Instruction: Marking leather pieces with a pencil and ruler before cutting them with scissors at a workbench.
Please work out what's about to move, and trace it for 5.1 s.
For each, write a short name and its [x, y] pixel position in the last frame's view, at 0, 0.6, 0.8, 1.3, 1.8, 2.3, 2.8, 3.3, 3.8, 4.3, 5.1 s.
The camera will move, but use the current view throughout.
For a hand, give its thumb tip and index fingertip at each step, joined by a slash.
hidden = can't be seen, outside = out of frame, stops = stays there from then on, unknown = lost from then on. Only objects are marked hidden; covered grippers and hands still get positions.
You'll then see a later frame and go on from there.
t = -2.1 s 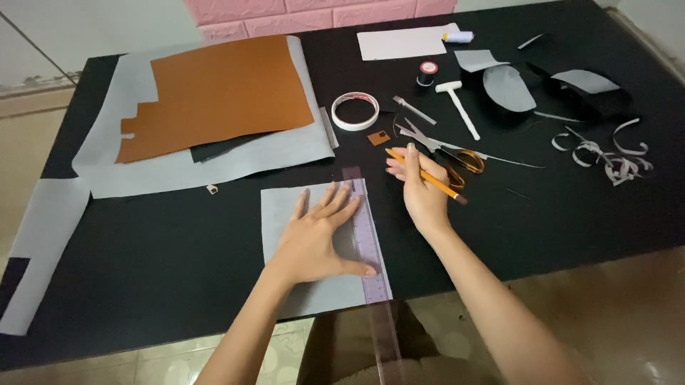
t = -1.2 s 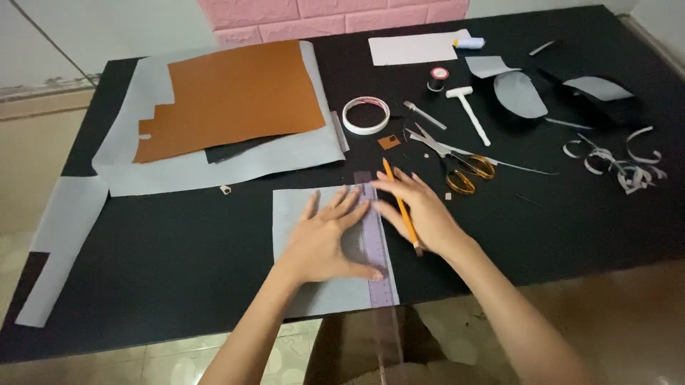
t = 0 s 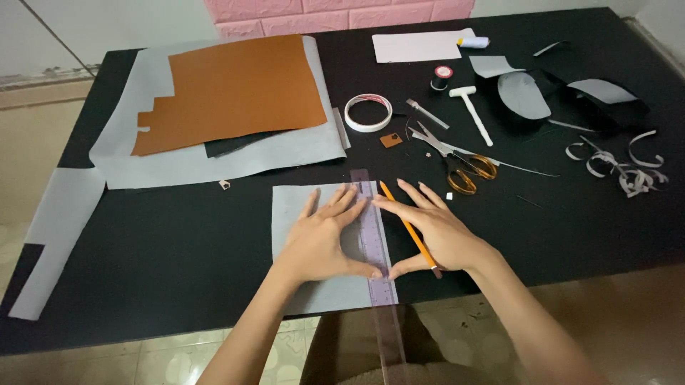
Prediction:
orange pencil: [410, 229] [411, 228] [411, 228] [467, 200] [431, 191] [425, 193] [416, 206] [457, 298] [476, 295] [424, 191] [416, 194]
right hand: [397, 284]/[385, 205] [397, 284]/[385, 203] [397, 284]/[385, 202] [463, 167]/[421, 182] [399, 162]/[396, 172] [387, 171]/[389, 191] [381, 179]/[387, 204] [406, 274]/[424, 305] [419, 278]/[430, 309] [390, 173]/[393, 189] [384, 175]/[384, 190]

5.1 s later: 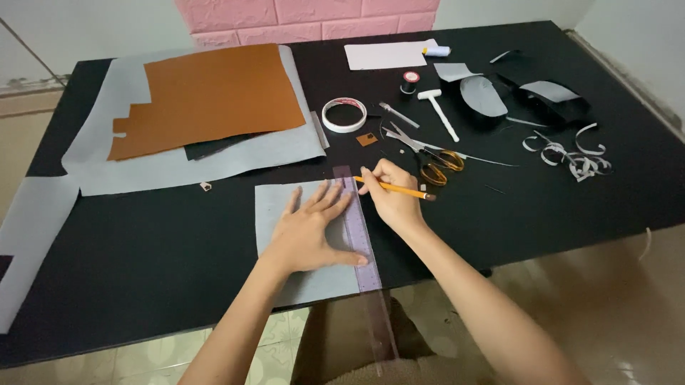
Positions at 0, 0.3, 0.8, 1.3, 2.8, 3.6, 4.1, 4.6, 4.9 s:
grey rectangular leather piece: [315, 241] [315, 240] [315, 241] [314, 238] [309, 240] [292, 128] [306, 95] [243, 69] [227, 59]
clear purple ruler: [363, 262] [362, 264] [363, 263] [362, 262] [213, 220] [198, 248] [198, 248] hidden hidden
orange pencil: [394, 188] [389, 192] [391, 201] [437, 275] [382, 181] stops
orange-handled scissors: [420, 149] [420, 149] [420, 149] [420, 149] [425, 151] [410, 108] [374, 104] [358, 138] [348, 146]
left hand: [372, 266]/[350, 194] [371, 265]/[351, 195] [372, 267]/[352, 195] [373, 265]/[351, 195] [242, 236]/[226, 217] [265, 143]/[267, 157] [306, 116]/[289, 118] [237, 91]/[239, 109] [218, 88]/[221, 116]
right hand: [363, 170]/[364, 185] [359, 173]/[361, 188] [359, 182]/[365, 199] [389, 259]/[400, 284] [442, 170]/[441, 147] [399, 113]/[404, 99] [351, 125]/[362, 99] [346, 148]/[340, 138] [341, 160]/[329, 151]

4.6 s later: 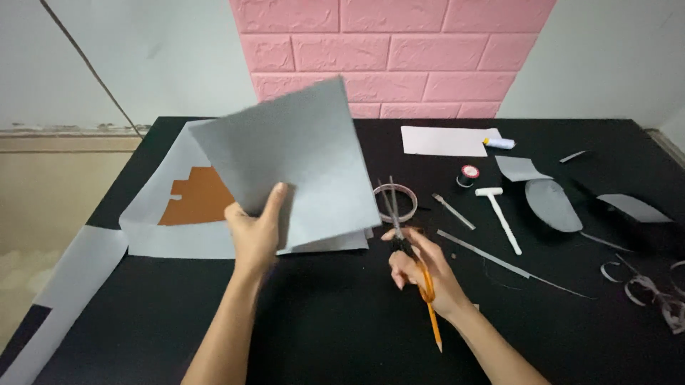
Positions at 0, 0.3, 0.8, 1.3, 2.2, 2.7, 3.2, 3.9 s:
grey rectangular leather piece: [298, 166] [284, 160] [295, 168] [295, 166] [292, 165] [288, 164] [288, 162] [292, 168]
orange-handled scissors: [405, 244] [392, 256] stops
left hand: [289, 184]/[287, 201] [270, 184]/[267, 209] [279, 188]/[270, 218] [277, 189]/[274, 201] [267, 183]/[269, 200] [268, 184]/[267, 203] [269, 186]/[269, 206] [291, 187]/[276, 196]
right hand: [390, 254]/[385, 238] [383, 272]/[372, 254] [383, 270]/[374, 253] [380, 270]/[374, 252] [375, 271]/[377, 253] [379, 271]/[377, 257] stops

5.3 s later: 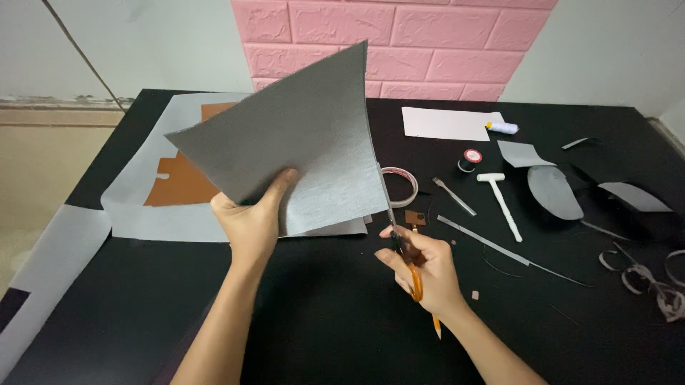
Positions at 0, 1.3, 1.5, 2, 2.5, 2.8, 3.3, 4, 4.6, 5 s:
grey rectangular leather piece: [299, 150] [310, 156] [311, 155] [313, 156] [311, 154] [310, 153] [302, 148] [309, 151] stops
left hand: [288, 168]/[277, 178] [301, 177]/[285, 185] [306, 173]/[289, 180] [305, 175]/[288, 178] [298, 174]/[284, 183] [300, 174]/[285, 182] [297, 174]/[283, 184] [304, 176]/[289, 183] stops

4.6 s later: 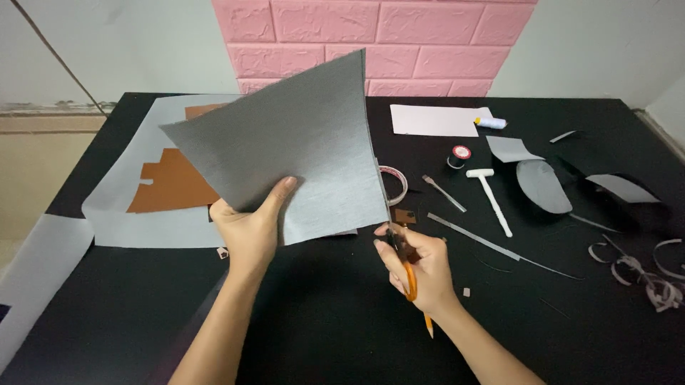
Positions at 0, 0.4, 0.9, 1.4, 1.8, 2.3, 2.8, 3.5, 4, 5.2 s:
grey rectangular leather piece: [296, 154] [296, 154] [298, 154] [312, 165] [310, 164] [309, 165] [322, 172] stops
orange-handled scissors: [394, 233] [393, 233] [395, 235] [404, 229] [403, 227] [401, 228] [410, 229] stops
left hand: [293, 176]/[276, 183] [292, 173]/[275, 183] [297, 174]/[280, 181] [317, 187]/[300, 192] [314, 185]/[300, 192] [312, 184]/[298, 194] [324, 192]/[306, 205] [326, 193]/[307, 207] [326, 194]/[306, 210] [325, 189]/[305, 204]
right hand: [377, 247]/[372, 238] [376, 247]/[371, 238] [376, 249]/[373, 239] [381, 241]/[377, 234] [381, 241]/[378, 228] [383, 244]/[380, 233] [387, 242]/[383, 229] [390, 247]/[386, 226] [393, 246]/[388, 223] [388, 242]/[385, 219]

